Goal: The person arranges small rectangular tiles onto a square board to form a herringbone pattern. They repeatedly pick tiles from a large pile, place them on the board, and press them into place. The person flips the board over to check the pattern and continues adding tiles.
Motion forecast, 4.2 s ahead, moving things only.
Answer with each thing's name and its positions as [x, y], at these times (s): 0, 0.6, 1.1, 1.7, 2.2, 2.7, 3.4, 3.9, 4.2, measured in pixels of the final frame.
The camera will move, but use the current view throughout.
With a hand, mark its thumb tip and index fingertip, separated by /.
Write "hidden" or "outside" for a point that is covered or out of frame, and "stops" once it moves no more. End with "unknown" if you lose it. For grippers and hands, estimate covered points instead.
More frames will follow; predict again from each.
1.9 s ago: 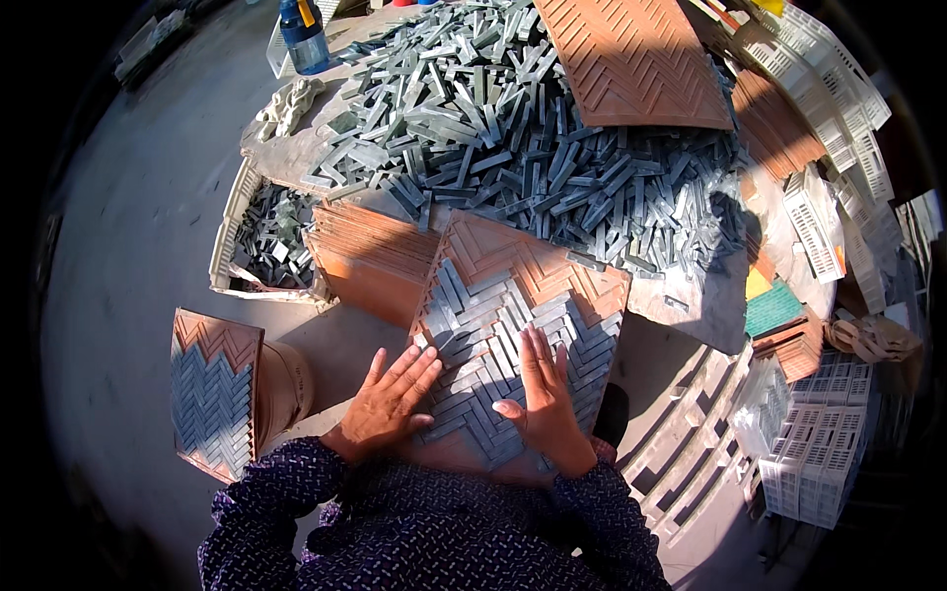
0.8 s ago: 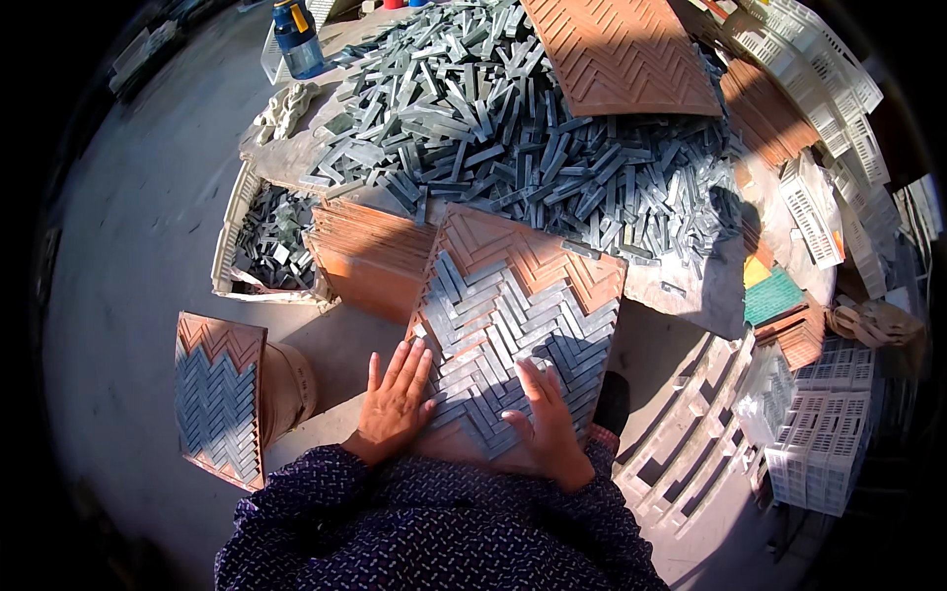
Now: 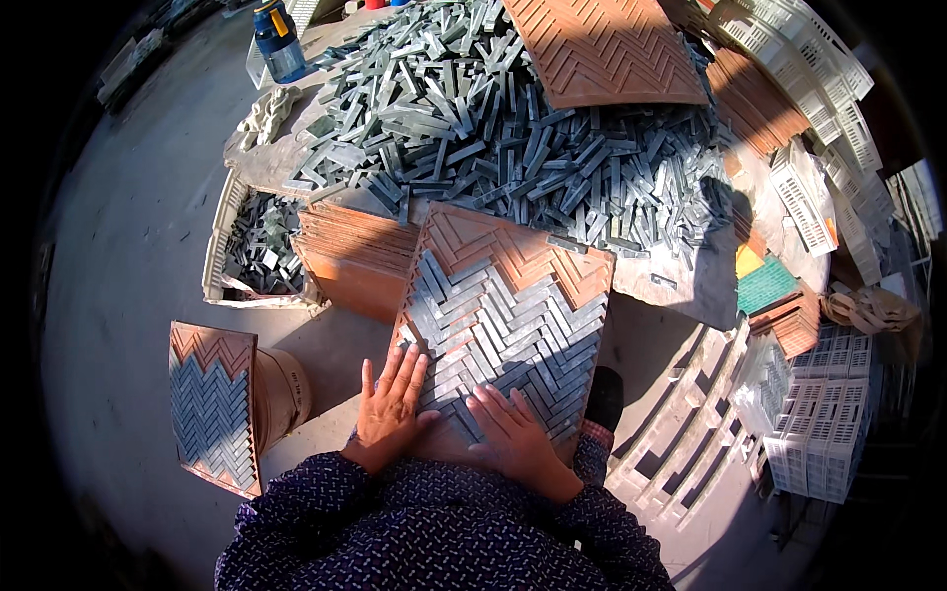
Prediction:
left hand: [434, 419]/[420, 357] [434, 424]/[422, 368] [494, 456]/[509, 399] [491, 439]/[496, 372] [483, 436]/[488, 366] [471, 375]/[468, 306] [453, 307]/[440, 244] [459, 319]/[448, 255] [455, 322]/[442, 257]
right hand: [472, 444]/[477, 399] [473, 445]/[463, 426] [546, 419]/[551, 398] [486, 431]/[507, 377] [477, 431]/[498, 374] [472, 380]/[502, 316] [475, 367]/[499, 307] [479, 369]/[496, 324] [472, 373]/[485, 329]

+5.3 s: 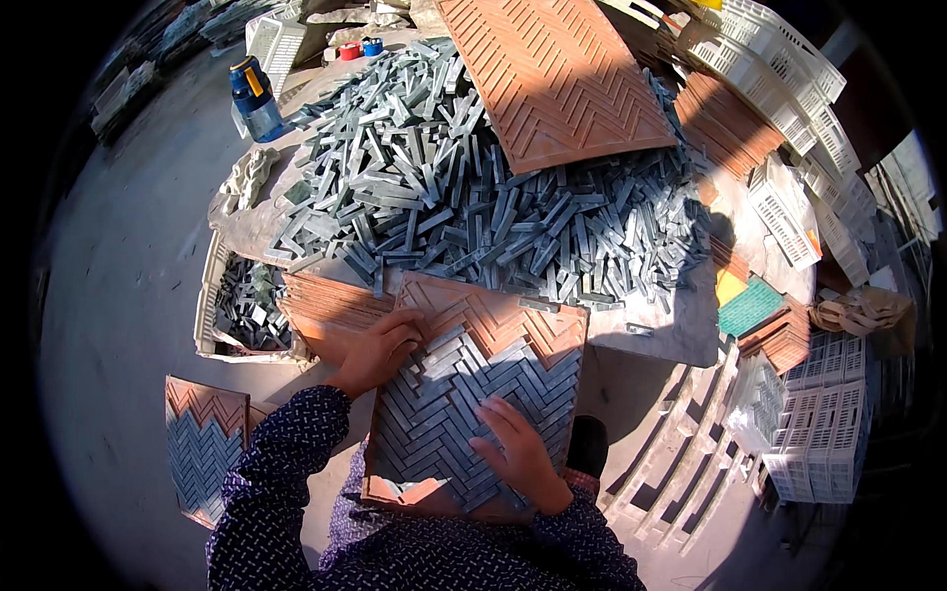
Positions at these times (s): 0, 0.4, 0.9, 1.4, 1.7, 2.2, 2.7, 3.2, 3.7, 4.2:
left hand: [415, 353]/[420, 335] [430, 361]/[429, 311] [427, 359]/[424, 305] [414, 368]/[413, 316] [420, 367]/[408, 312] [433, 369]/[437, 335] [441, 345]/[443, 333] [440, 344]/[444, 332] [428, 375]/[423, 326] [471, 427]/[461, 362]
right hand: [473, 445]/[483, 412] [471, 447]/[479, 414] [454, 415]/[458, 382] [423, 425]/[436, 377] [447, 388]/[462, 339] [474, 374]/[476, 354] [475, 370]/[480, 362] [475, 368]/[478, 365] [455, 337]/[457, 326] [511, 376]/[511, 359]

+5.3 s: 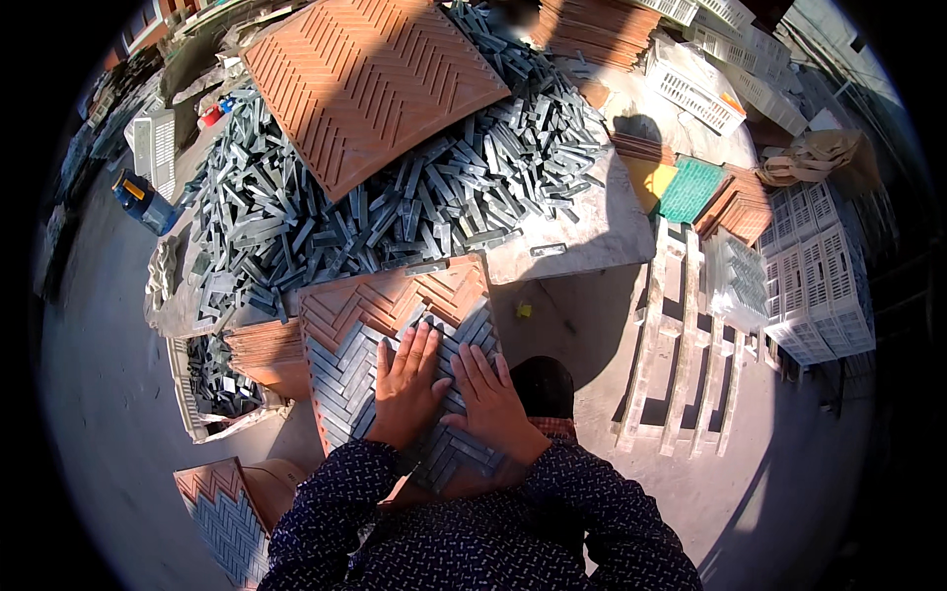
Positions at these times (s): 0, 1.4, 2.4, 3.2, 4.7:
left hand: [449, 384]/[435, 333] [449, 363]/[441, 306] [474, 380]/[466, 325] [404, 366]/[388, 318] [409, 373]/[385, 330]
right hand: [443, 417]/[456, 359] [454, 323]/[467, 276] [465, 354]/[466, 309] [424, 352]/[426, 304] [471, 391]/[473, 349]

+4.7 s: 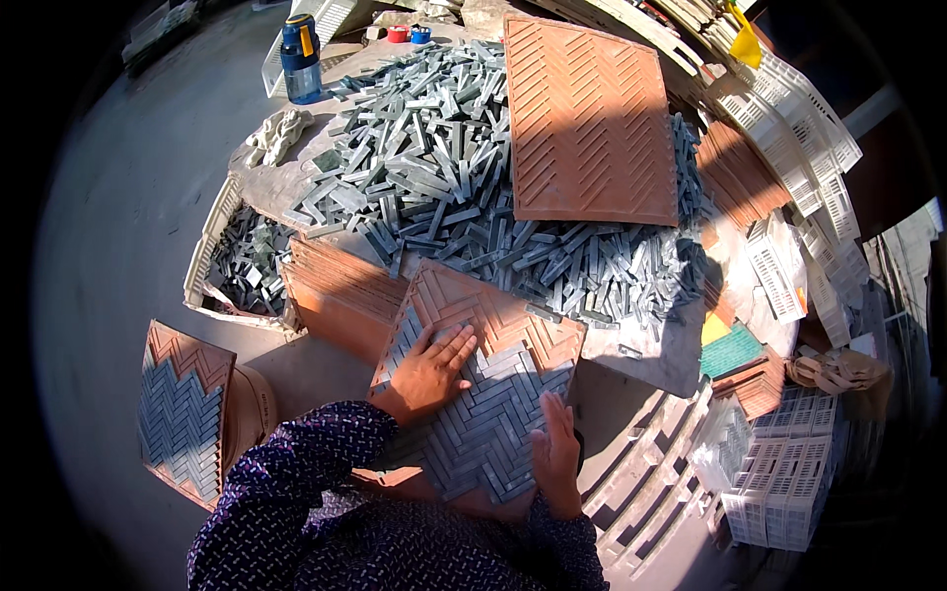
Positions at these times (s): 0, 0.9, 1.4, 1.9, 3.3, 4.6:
left hand: [471, 383]/[473, 336] [465, 424]/[489, 370] [492, 431]/[510, 376] [418, 412]/[422, 362] [440, 448]/[457, 399] [450, 439]/[460, 384]
right hand: [526, 429]/[545, 396] [551, 466]/[562, 448] [533, 460]/[544, 441] [537, 464]/[546, 446] [478, 448]/[471, 419] [473, 434]/[496, 393]

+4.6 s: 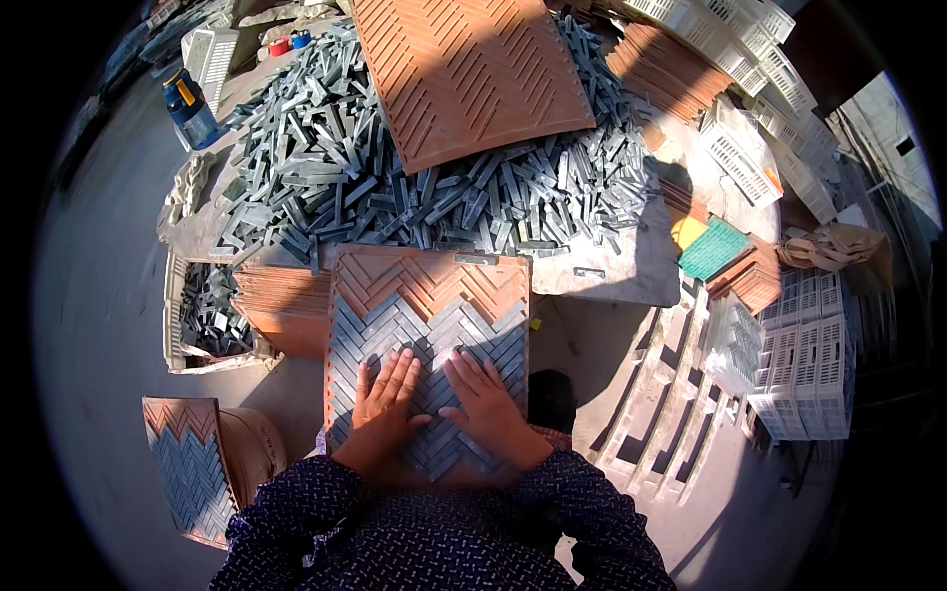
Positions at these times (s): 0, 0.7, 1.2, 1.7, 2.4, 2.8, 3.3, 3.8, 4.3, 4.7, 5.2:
left hand: [427, 419]/[416, 360] [444, 384]/[439, 324] [449, 383]/[440, 325] [445, 381]/[439, 324] [442, 379]/[438, 323] [438, 377]/[435, 320] [492, 384]/[499, 330] [470, 438]/[474, 381] [465, 468]/[467, 414] [395, 441]/[372, 387] [397, 426]/[372, 370]
right hand: [445, 408]/[454, 359] [457, 360]/[466, 311] [489, 325]/[480, 310] [491, 338]/[489, 334] [512, 316]/[520, 298] [501, 342]/[515, 344] [535, 344]/[525, 350] [504, 426]/[528, 391] [491, 437]/[536, 382] [429, 427]/[442, 362] [399, 406]/[409, 339]

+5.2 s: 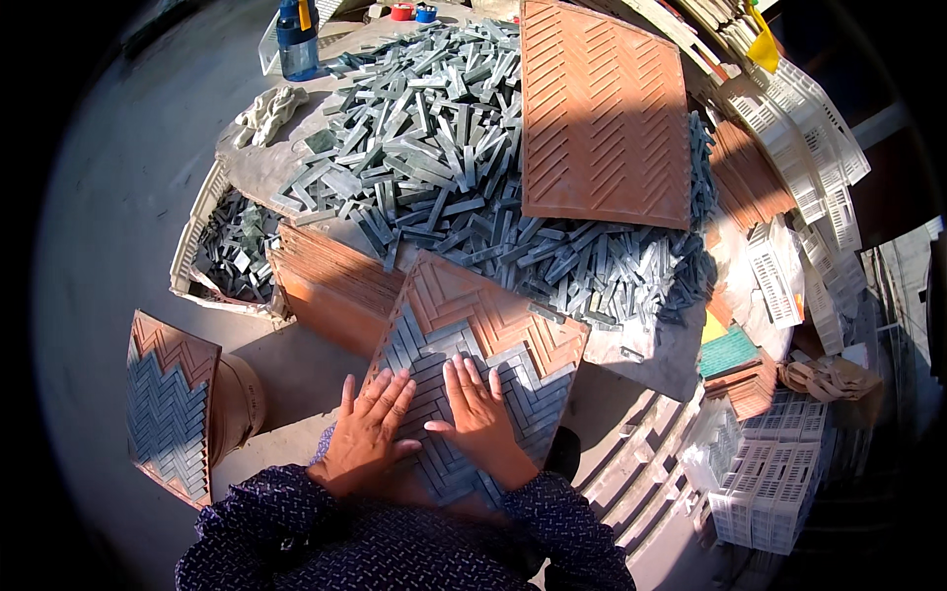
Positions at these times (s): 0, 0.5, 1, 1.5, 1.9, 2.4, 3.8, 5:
small gray rectangular tile: [547, 313] [540, 312] [523, 393] [475, 450] [403, 488] [391, 482] [467, 387] [541, 467]
left hand: [416, 444]/[410, 384] [450, 390]/[446, 328] [394, 441]/[404, 386] [374, 472]/[362, 404] [376, 462]/[353, 398] [386, 464]/[356, 398] [379, 447]/[358, 415] [346, 479]/[362, 454]
right hand: [425, 426]/[453, 364] [544, 325]/[548, 305] [524, 392]/[525, 370] [478, 463]/[471, 434] [424, 490]/[413, 473] [410, 479]/[407, 471] [460, 394]/[463, 381] [546, 463]/[550, 447]

